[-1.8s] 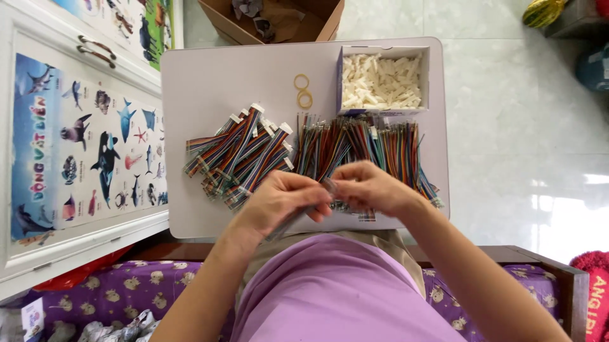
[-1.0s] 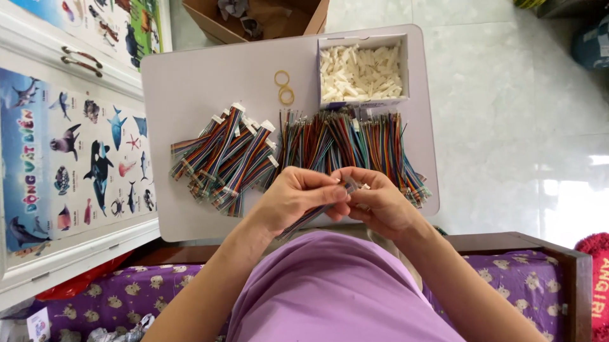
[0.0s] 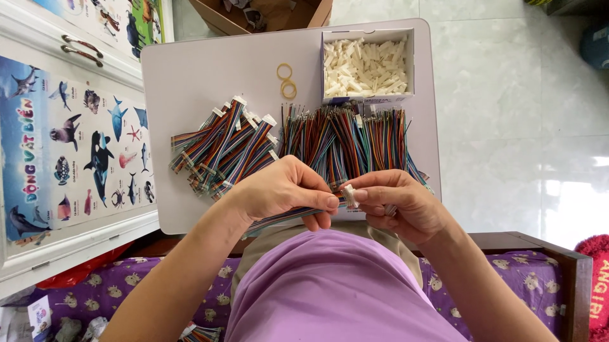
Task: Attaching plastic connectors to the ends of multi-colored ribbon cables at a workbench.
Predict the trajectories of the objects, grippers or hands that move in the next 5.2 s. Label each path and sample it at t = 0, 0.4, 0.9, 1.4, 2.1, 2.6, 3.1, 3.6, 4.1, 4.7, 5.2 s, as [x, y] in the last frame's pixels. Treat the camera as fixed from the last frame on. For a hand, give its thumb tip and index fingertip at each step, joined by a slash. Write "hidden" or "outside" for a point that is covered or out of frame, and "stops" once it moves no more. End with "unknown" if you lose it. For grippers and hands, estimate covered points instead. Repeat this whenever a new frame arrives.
multi-colored ribbon cable: [290, 215] [287, 213] [285, 209] [283, 214] [307, 181] [260, 156] [268, 172] [260, 157] [260, 157] [298, 176] [283, 178]
white plastic connector: [349, 196] [348, 190] [345, 191] [335, 189] [334, 177] [289, 141] [291, 154] [284, 137] [284, 137] [322, 154] [283, 142]
multi-colored ribbon cable: hidden hidden hidden hidden hidden hidden hidden hidden hidden [336, 163] [352, 143]
left hand: [335, 201]/[332, 212] [336, 197]/[332, 207] [335, 200]/[331, 208] [331, 198]/[326, 206] [327, 186]/[321, 196] [281, 157]/[285, 150] [307, 187]/[293, 163] [250, 148]/[235, 127] [290, 174]/[285, 173] [295, 155]/[299, 152] [294, 177]/[274, 162]
right hand: [362, 192]/[349, 186] [357, 187]/[348, 182] [355, 188]/[347, 185] [344, 187]/[339, 185] [341, 182]/[336, 181] [344, 171]/[340, 168] [357, 156]/[344, 170] [352, 164]/[341, 176] [338, 172]/[325, 181] [359, 183]/[346, 192] [373, 178]/[373, 189]

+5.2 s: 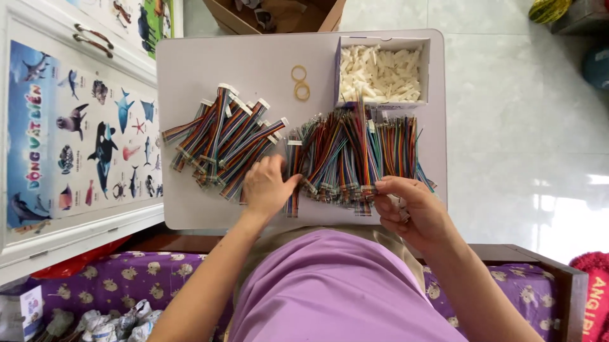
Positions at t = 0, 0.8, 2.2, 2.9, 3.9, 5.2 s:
multi-colored ribbon cable: [293, 179] [247, 139] stops
white plastic connector: [295, 143] [249, 101] stops
multi-colored ribbon cable: [364, 147] [361, 143] [326, 164] [339, 210] [338, 218] [314, 210]
left hand: [301, 178]/[282, 163] [307, 160]/[297, 147] [312, 113]/[329, 115] [366, 178]/[371, 183] [362, 179]/[371, 184] [345, 185]/[355, 188]
right hand: [383, 183]/[382, 193] [376, 182]/[382, 198] [351, 211]/[343, 214] [376, 159]/[359, 163] [372, 160]/[360, 169] [363, 179]/[349, 177]

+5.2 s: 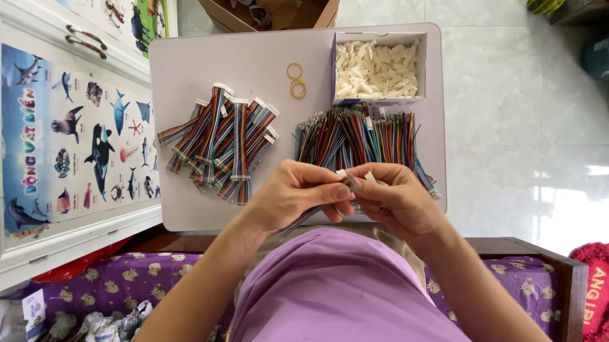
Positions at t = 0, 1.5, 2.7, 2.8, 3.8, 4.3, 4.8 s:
multi-colored ribbon cable: [309, 211] [301, 203] [319, 181] [291, 177] [222, 147] stops
white plastic connector: [342, 175] [348, 189] [343, 174] [322, 161] [237, 111] stops
left hand: [340, 184]/[350, 187] [340, 201]/[337, 207] [333, 180]/[327, 185] [308, 170]/[311, 170] [337, 169]/[332, 185] [321, 159]/[356, 187] [348, 179]/[359, 173]
right hand: [358, 178]/[345, 176] [347, 196]/[345, 192] [348, 176]/[345, 174] [349, 175]/[343, 172] [343, 186]/[331, 197] [367, 197]/[362, 206] [353, 198]/[347, 207]

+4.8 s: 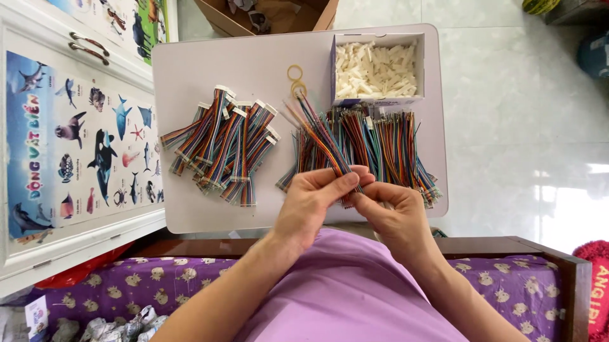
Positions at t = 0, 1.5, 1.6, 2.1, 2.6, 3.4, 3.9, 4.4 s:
multi-colored ribbon cable: [328, 152] [346, 211] [345, 213] [345, 214] [338, 215] [315, 212] [307, 211] [301, 206]
white plastic connector: hidden hidden hidden hidden hidden [351, 174] [365, 180] [357, 177]
left hand: [351, 176]/[362, 171] [369, 182]/[376, 186] [370, 184]/[374, 190] [369, 184]/[374, 187] [359, 168]/[372, 176] [351, 189]/[357, 194] [348, 191]/[349, 206] [348, 186]/[346, 197]
right hand: [356, 195]/[350, 205] [385, 148]/[371, 169] [389, 149]/[375, 169] [389, 148]/[381, 179] [370, 149]/[353, 156] [367, 179]/[353, 174] [377, 177]/[364, 171] [368, 175]/[358, 171]

